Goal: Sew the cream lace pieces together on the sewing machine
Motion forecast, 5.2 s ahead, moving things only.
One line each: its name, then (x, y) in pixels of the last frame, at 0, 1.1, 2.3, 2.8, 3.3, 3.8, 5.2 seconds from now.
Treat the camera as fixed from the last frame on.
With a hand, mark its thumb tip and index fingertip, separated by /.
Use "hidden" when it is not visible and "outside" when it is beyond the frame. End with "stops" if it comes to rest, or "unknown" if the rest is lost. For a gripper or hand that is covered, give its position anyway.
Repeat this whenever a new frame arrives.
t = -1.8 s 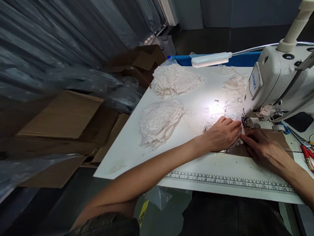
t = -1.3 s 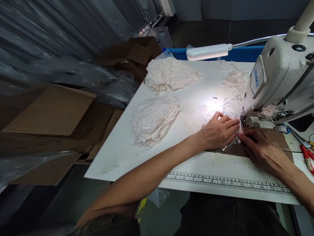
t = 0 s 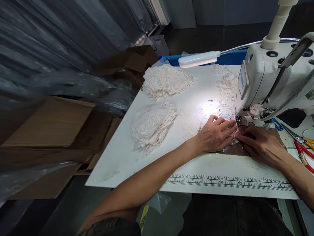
cream lace piece: (219, 118) (219, 118) (219, 116) (218, 112) (219, 112) (219, 111) (218, 115)
left hand: (234, 136)/(237, 127) (234, 137)/(236, 127) (233, 134)/(237, 126) (233, 128)/(234, 119) (233, 131)/(234, 131) (235, 126)/(235, 128) (229, 133)/(231, 138)
right hand: (245, 140)/(236, 136) (245, 138)/(235, 134) (245, 138)/(236, 133) (250, 132)/(243, 124) (251, 129)/(248, 129) (252, 128)/(250, 129) (269, 119)/(267, 119)

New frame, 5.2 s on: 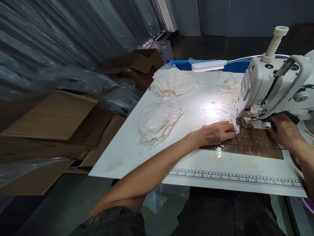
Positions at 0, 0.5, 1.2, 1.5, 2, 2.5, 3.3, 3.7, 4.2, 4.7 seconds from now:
blue thread snips: (273, 125) (263, 132) hidden hidden hidden hidden (272, 129) stops
left hand: (230, 132)/(231, 138) (237, 129)/(236, 123) (235, 125)/(235, 115) (235, 125)/(234, 114) (233, 128)/(235, 118) (234, 128)/(232, 126) (236, 129)/(232, 131) (236, 131)/(232, 133) (233, 137)/(232, 136) (233, 137)/(232, 135)
right hand: (265, 122)/(264, 122) (262, 132)/(264, 136) (238, 124)/(242, 128) (236, 125)/(241, 127) (238, 128)/(240, 130) (252, 124)/(251, 127) (244, 134)/(237, 129) (249, 130)/(241, 126) (244, 137)/(235, 133) (243, 136)/(236, 131)

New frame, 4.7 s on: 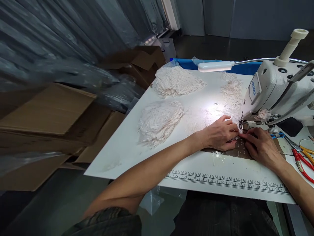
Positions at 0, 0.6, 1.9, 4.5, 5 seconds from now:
cream lace piece: (223, 115) (222, 114) (222, 109) (225, 113) (225, 113)
cream lace piece: hidden hidden hidden (241, 155) (225, 146)
left hand: (237, 141)/(235, 138) (236, 140)/(235, 132) (235, 128)/(238, 123) (249, 168)/(253, 169) (213, 131)/(212, 124)
right hand: (247, 140)/(239, 134) (246, 137)/(239, 130) (262, 128)/(259, 126) (280, 175)/(261, 149) (243, 140)/(239, 131)

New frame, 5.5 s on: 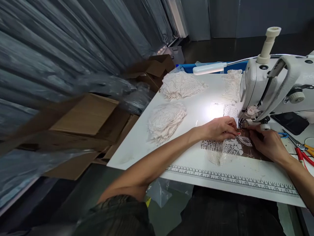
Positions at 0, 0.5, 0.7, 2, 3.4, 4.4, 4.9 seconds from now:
cream lace piece: (225, 146) (225, 145) (225, 143) (221, 130) stops
left hand: (235, 138)/(238, 136) (237, 135)/(235, 134) (232, 130)/(229, 135) (231, 142)/(232, 145) (234, 137)/(234, 137) (233, 140)/(232, 141) (234, 140)/(232, 141)
right hand: (250, 132)/(247, 131) (239, 140)/(235, 143) (237, 142)/(238, 149) (244, 150)/(236, 146) (248, 136)/(238, 130) (243, 137)/(235, 129) (245, 138)/(236, 129)

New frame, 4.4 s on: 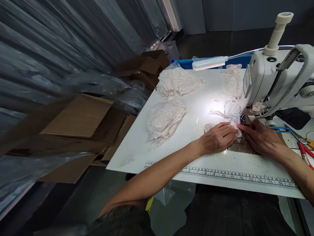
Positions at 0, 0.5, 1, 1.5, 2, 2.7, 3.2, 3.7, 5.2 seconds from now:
left hand: (236, 137)/(235, 138) (236, 137)/(235, 138) (237, 140)/(235, 129) (236, 139)/(235, 126) (237, 140)/(238, 126) (239, 133)/(237, 123) (237, 130)/(239, 123) (237, 131)/(240, 123) (236, 133)/(235, 135)
right hand: (245, 133)/(237, 125) (248, 134)/(238, 126) (248, 139)/(237, 137) (249, 139)/(237, 136) (247, 139)/(237, 136) (249, 138)/(237, 133) stops

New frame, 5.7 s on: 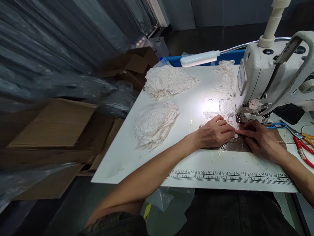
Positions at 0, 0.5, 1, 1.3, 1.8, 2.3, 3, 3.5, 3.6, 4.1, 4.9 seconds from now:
cream lace piece: (222, 123) (221, 120) (220, 120) (221, 119) (221, 117) (220, 114) (220, 112) (220, 112) (221, 113) (219, 109) (217, 109)
blue thread snips: (275, 125) (275, 125) (275, 125) (275, 125) (275, 125) (275, 125) (275, 125) (272, 127) (269, 126) (250, 121) hidden
left hand: (232, 134)/(231, 136) (232, 134)/(231, 136) (232, 139)/(232, 137) (232, 140)/(233, 136) (232, 140)/(235, 132) (235, 128)/(235, 127) (234, 124)/(234, 126) (235, 127)/(234, 128) (233, 125)/(235, 129) (235, 122)/(232, 113) (232, 121)/(233, 112)
right hand: (245, 135)/(234, 131) (245, 136)/(234, 131) (244, 136)/(234, 132) (244, 136)/(235, 131) (244, 132)/(235, 125) (255, 126)/(248, 123) (244, 134)/(236, 128) (268, 126)/(262, 122) (270, 127)/(265, 125) (248, 126)/(251, 127) (236, 119)/(241, 119)

